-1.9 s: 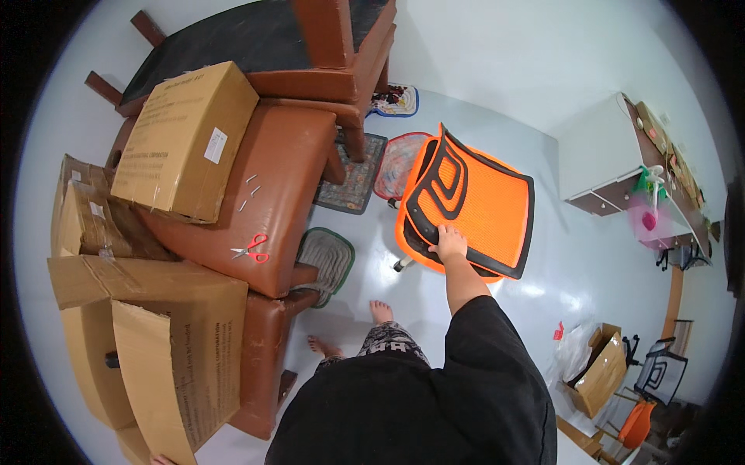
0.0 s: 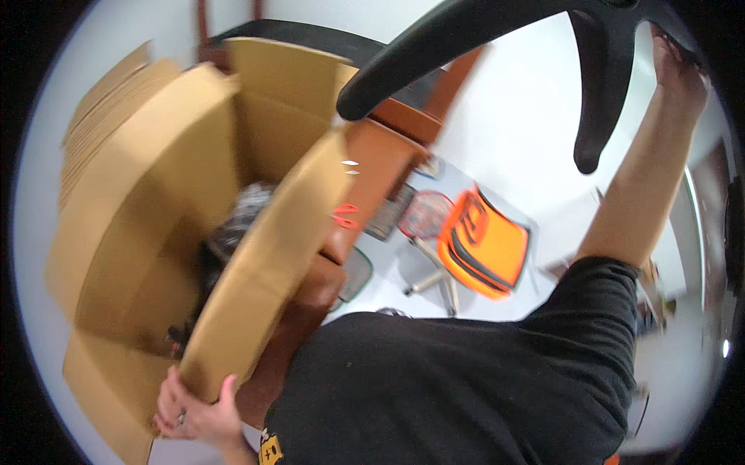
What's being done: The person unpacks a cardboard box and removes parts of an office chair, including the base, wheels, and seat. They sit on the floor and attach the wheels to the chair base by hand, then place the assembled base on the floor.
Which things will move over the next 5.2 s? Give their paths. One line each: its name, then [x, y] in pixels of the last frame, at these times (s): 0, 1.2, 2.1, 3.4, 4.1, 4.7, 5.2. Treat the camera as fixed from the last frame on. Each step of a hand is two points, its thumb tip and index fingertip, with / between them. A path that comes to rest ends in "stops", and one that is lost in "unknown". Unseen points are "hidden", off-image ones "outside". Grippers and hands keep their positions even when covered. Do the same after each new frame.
black five-spoke chair base: [605, 12] [481, 234] [484, 209] stops
large open cardboard box: [198, 250] [151, 281] [188, 273] [230, 307] [180, 255] stops
pair of black armrests: [227, 238] [227, 238] [227, 238] [224, 269] [189, 109] [564, 293] [566, 329]
clear plastic bag: [247, 212] [247, 212] [247, 212] [245, 243] [249, 165] [492, 351] [459, 339]
left hand: [226, 381]/[167, 375] [155, 367]/[139, 379] [238, 384]/[194, 357] [270, 405]/[243, 373] [245, 404]/[162, 373] [565, 336]/[542, 216] [618, 322]/[623, 281]

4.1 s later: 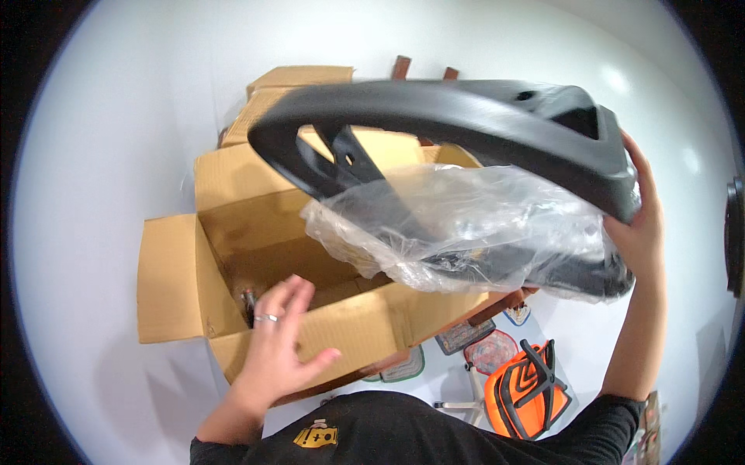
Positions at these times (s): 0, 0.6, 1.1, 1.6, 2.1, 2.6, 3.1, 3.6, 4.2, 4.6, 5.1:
pair of black armrests: [454, 180] [586, 434] outside outside hidden outside outside outside outside outside outside
clear plastic bag: [454, 232] [487, 448] [450, 446] outside outside outside outside outside hidden hidden hidden
left hand: [337, 358]/[309, 291] [567, 439]/[589, 343] outside/[622, 456] outside/[642, 453] unknown
right hand: [612, 212]/[619, 145] [592, 464]/[618, 441] outside outside outside outside outside unknown

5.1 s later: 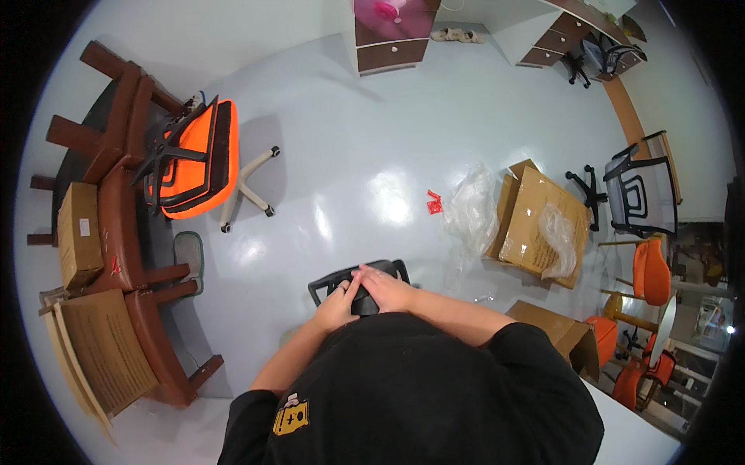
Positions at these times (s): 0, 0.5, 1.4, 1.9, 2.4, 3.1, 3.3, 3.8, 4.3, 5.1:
large open cardboard box: [102, 355] [102, 355] [102, 355] [102, 355] [102, 355] [102, 355] [102, 355] [102, 355] [95, 436] [116, 381]
pair of black armrests: [359, 288] [348, 286] [373, 344] [392, 348] [398, 346] [394, 340] stops
left hand: [359, 317]/[357, 271] [302, 305]/[305, 277] [253, 337]/[250, 331] [255, 357]/[254, 343] [244, 364]/[243, 348] [255, 369]/[251, 356] [259, 371]/[255, 359] [243, 360]/[235, 352] [104, 409]/[101, 411] [139, 400]/[138, 409]
right hand: [367, 316]/[357, 278] [342, 319]/[341, 284] [373, 352]/[394, 357] [378, 330]/[395, 329] [387, 318]/[400, 315] [386, 315]/[398, 315] [368, 317]/[376, 314] [352, 315]/[354, 314] [253, 281]/[258, 278] [122, 370]/[121, 367]

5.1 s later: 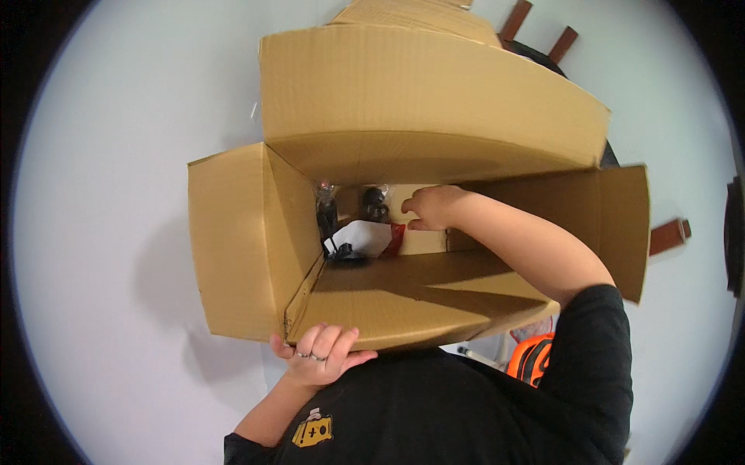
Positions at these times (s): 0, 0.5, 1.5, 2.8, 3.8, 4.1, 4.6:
large open cardboard box: [407, 215] [388, 221] [391, 224] [390, 211] [395, 224] [392, 227] [394, 218]
red hardware packet: [395, 239] [395, 239] hidden [399, 228] [376, 356] [382, 354] [382, 365]
white instruction sheet: [361, 238] [352, 243] [381, 250] [417, 278] [426, 211] stops
bag of caster wheels: [375, 203] [375, 203] [375, 203] [375, 203] [377, 212] [381, 214] [355, 276]
left hand: [372, 351]/[350, 332] [372, 365]/[367, 352] [373, 371]/[361, 359] [381, 366]/[267, 331] [371, 360]/[362, 347] [377, 362]/[363, 347] [372, 361]/[366, 339]
right hand: [414, 230]/[411, 213] [371, 243]/[361, 224] [398, 247]/[392, 231] [420, 227]/[435, 200] [386, 246]/[379, 236] [381, 250]/[370, 234] [404, 302]/[350, 271]

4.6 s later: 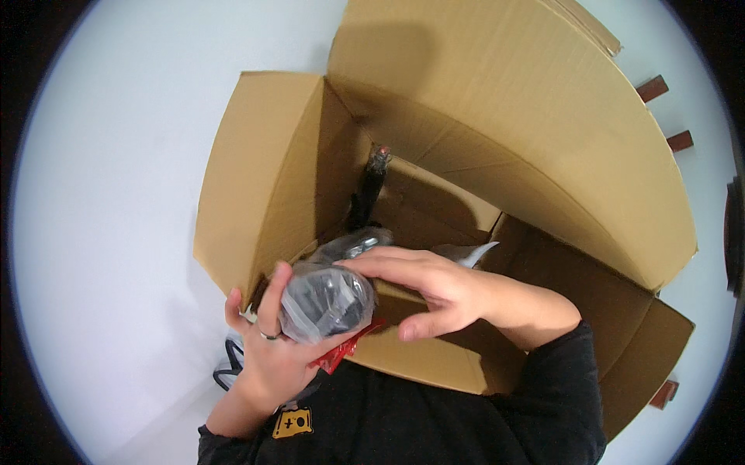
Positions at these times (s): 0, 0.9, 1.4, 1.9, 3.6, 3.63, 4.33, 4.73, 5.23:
large open cardboard box: [436, 221] [425, 222] [435, 197] [478, 152] outside outside outside stops
red hardware packet: [347, 346] [347, 357] [344, 329] [385, 135] outside outside hidden outside [329, 457]
bag of caster wheels: [329, 293] [359, 284] [365, 262] [413, 133] outside outside outside outside [364, 407]
plastic-wrapped gas lift cylinder: [371, 184] [375, 179] [432, 186] hidden outside outside [194, 464] [191, 451] [193, 452]
black seat plate with lever: [355, 216] [372, 214] [409, 216] [711, 211] [207, 464] outside outside [200, 454] [195, 448]
left hand: [337, 341]/[343, 320] [340, 350]/[340, 345] [335, 320]/[340, 314] [379, 161]/[369, 119] outside outside unknown
right hand: [391, 310]/[361, 255] [365, 202]/[365, 195] [412, 231]/[413, 211] unknown

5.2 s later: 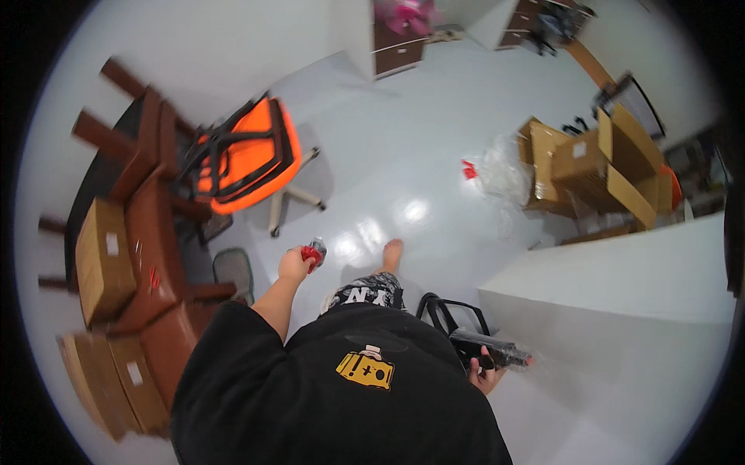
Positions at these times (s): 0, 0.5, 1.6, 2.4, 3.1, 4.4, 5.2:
black five-spoke chair base: [213, 142] [213, 142] hidden hidden hidden [337, 126] [370, 294]
red hardware packet: [311, 256] [274, 333] [338, 335] [353, 350] [354, 348] [269, 362] [308, 358]
bag of caster wheels: [318, 249] [290, 326] [323, 342] [399, 315] stops
plastic-wrapped gas lift cylinder: [491, 346] [467, 341] [435, 346] stops
black seat plate with lever: [474, 356] [456, 349] [418, 313] stops
left hand: [314, 262]/[306, 254] [278, 336]/[270, 331] [339, 338]/[336, 333] [350, 349]/[349, 347] [353, 345]/[352, 347] [268, 361]/[270, 363] [304, 359]/[306, 359]
right hand: [472, 360]/[482, 351] [456, 348]/[464, 338] [408, 356]/[417, 357] [386, 358]/[388, 353] [383, 354]/[383, 347] [275, 146]/[281, 149] [370, 324]/[379, 317]

